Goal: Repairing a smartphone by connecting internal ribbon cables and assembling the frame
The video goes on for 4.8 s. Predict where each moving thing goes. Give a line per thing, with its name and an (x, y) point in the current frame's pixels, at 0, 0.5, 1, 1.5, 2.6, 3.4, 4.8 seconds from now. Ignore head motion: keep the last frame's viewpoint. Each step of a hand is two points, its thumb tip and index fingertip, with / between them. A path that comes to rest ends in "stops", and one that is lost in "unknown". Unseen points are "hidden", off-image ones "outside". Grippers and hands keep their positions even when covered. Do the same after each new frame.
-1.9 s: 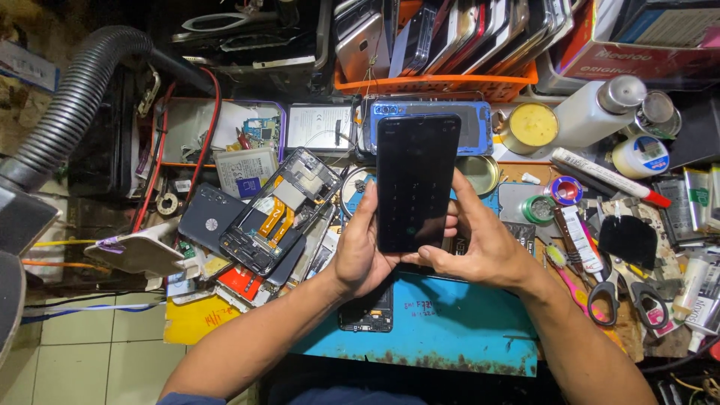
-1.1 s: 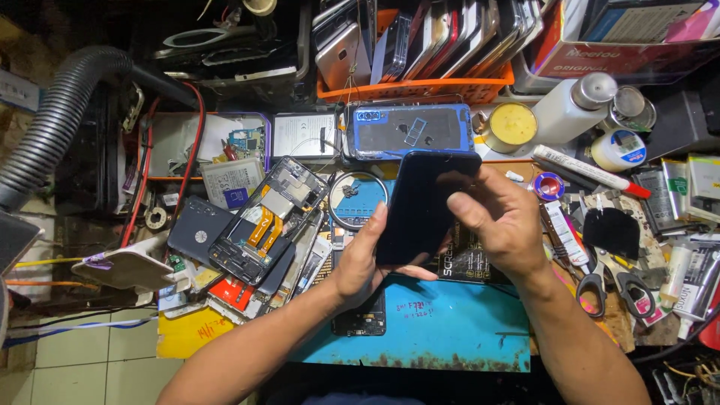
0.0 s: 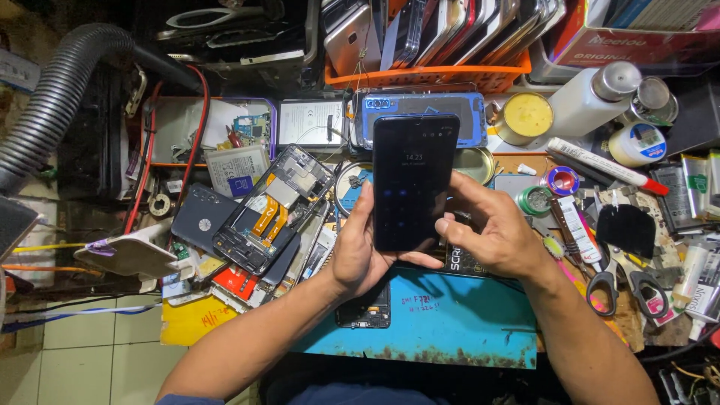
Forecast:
left hand: (368, 181)/(428, 184) (372, 191)/(429, 190) (379, 191)/(438, 194) (376, 191)/(437, 193) (377, 189)/(436, 191) (375, 183)/(437, 190) (370, 188)/(423, 183)
right hand: (440, 223)/(427, 172) (409, 229)/(425, 173) (460, 198)/(438, 182) (455, 197)/(437, 184) (459, 196)/(439, 181) (456, 193)/(437, 177) (439, 208)/(429, 174)

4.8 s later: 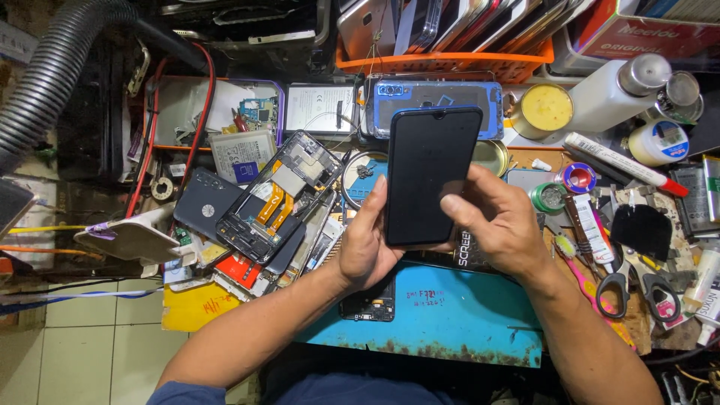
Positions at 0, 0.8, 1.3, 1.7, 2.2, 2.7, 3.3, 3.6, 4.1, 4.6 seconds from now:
black smartphone with blue frame: (431, 177) (430, 175) (421, 170) (423, 170) (420, 170) (422, 175) (451, 197) (438, 185) (448, 195) (425, 173)
left hand: (380, 178)/(435, 175) (381, 175)/(439, 178) (375, 173)/(437, 175) (376, 175)/(437, 176) (375, 172)/(441, 175) (375, 174)/(441, 178) (411, 192)/(454, 198) (396, 176)/(449, 185) (409, 187)/(456, 197) (380, 174)/(440, 176)
right hand: (450, 202)/(442, 166) (465, 186)/(446, 160) (431, 230)/(434, 142) (433, 231)/(439, 150) (432, 253)/(438, 152) (432, 230)/(438, 151) (516, 165)/(495, 182) (451, 204)/(453, 162) (515, 164)/(506, 207) (440, 216)/(436, 157)

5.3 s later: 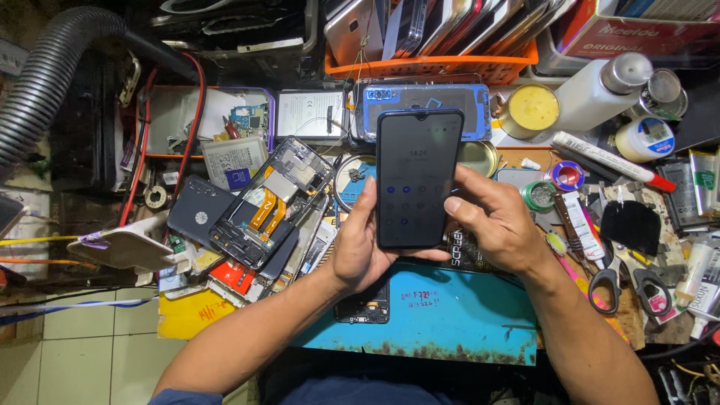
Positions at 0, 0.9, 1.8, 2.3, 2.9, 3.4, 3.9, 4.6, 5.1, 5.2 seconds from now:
left hand: (367, 175)/(431, 180) (378, 184)/(437, 188) (364, 178)/(424, 176) (364, 181)/(424, 177) (362, 178)/(425, 176) (363, 179)/(425, 178) (420, 216)/(380, 155) (438, 240)/(384, 150) (445, 244)/(388, 148) (444, 242)/(387, 144)
right hand: (453, 200)/(432, 169) (459, 190)/(436, 174) (427, 237)/(420, 159) (434, 245)/(426, 160) (427, 249)/(423, 156) (423, 233)/(420, 158) (438, 200)/(428, 181) (450, 195)/(436, 198) (468, 190)/(452, 205) (469, 192)/(455, 207)

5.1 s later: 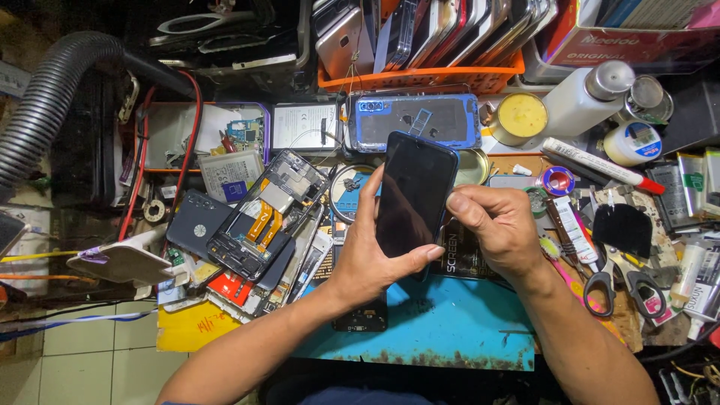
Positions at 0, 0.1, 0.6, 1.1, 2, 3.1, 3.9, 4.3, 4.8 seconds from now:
black smartphone with blue frame: (413, 199) (414, 199) (420, 203) (438, 235) (440, 251) (422, 230) (411, 191) (411, 200) (416, 200)
left hand: (439, 252)/(381, 159) (438, 250)/(380, 155) (437, 254)/(385, 155) (434, 278)/(436, 192) (435, 271)/(448, 224) (421, 240)/(441, 201) (366, 186)/(428, 191) (411, 212)/(437, 228) (378, 199)/(436, 206)
right hand: (461, 198)/(446, 213) (462, 200)/(449, 215) (475, 197)/(464, 215) (484, 189)/(494, 141) (490, 227)/(484, 212) (474, 180)/(479, 145) (446, 206)/(425, 178) (453, 201)/(429, 190) (465, 206)/(444, 202)

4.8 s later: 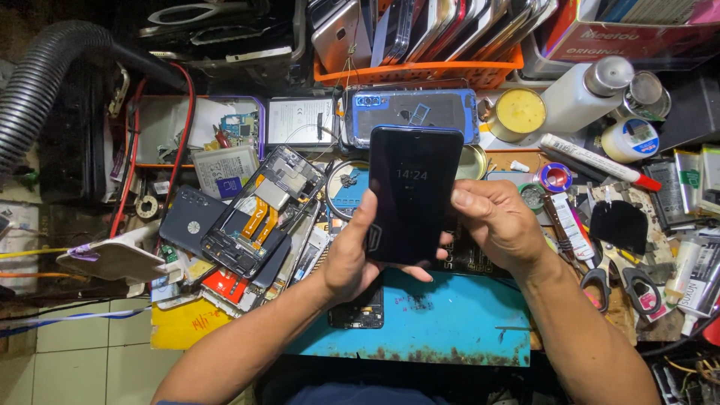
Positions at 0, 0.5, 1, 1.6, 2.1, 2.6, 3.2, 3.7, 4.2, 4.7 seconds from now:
black smartphone with blue frame: (412, 196) (407, 188) (412, 192) (407, 188) (406, 188) (423, 203) (422, 203) (428, 208) (423, 203) (409, 190)
left hand: (373, 194)/(432, 201) (364, 182)/(428, 186) (368, 186)/(429, 193) (365, 182)/(426, 185) (360, 182)/(424, 187) (387, 199)/(440, 207) (388, 198)/(441, 205) (392, 206)/(446, 214) (382, 198)/(445, 210) (363, 183)/(430, 189)
right hand: (462, 202)/(440, 198) (417, 215)/(424, 176) (427, 203)/(424, 175) (424, 217)/(420, 166) (433, 220)/(423, 165) (461, 180)/(450, 163) (456, 185)/(448, 161) (484, 169)/(473, 199) (467, 181)/(459, 186) (417, 227)/(418, 166)

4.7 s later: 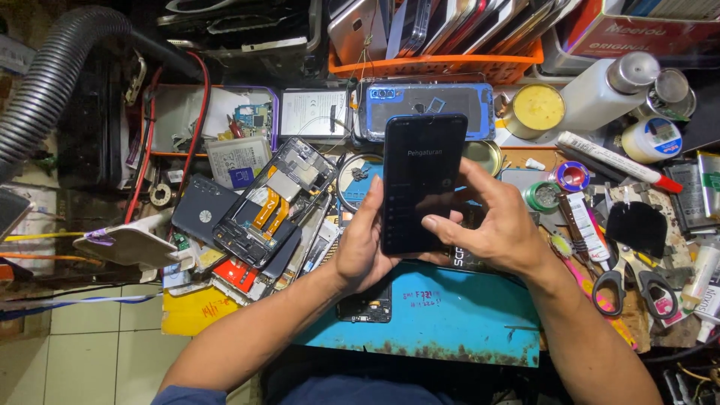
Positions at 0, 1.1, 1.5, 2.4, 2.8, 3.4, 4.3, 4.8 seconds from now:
black smartphone with blue frame: (422, 185) (425, 187) (426, 187) (427, 188) (429, 190) (444, 204) (432, 194) (441, 202)
left hand: (375, 176)/(444, 184) (379, 182)/(445, 186) (382, 184)/(446, 189) (383, 183)/(447, 189) (385, 186)/(446, 188) (411, 205)/(454, 203) (390, 194)/(453, 204) (418, 208)/(428, 196)
right hand: (428, 221)/(432, 160) (427, 217)/(435, 163) (425, 217)/(438, 152) (426, 216)/(440, 152) (439, 204)/(446, 156) (475, 173)/(469, 167) (493, 167)/(471, 160) (479, 164)/(455, 162)

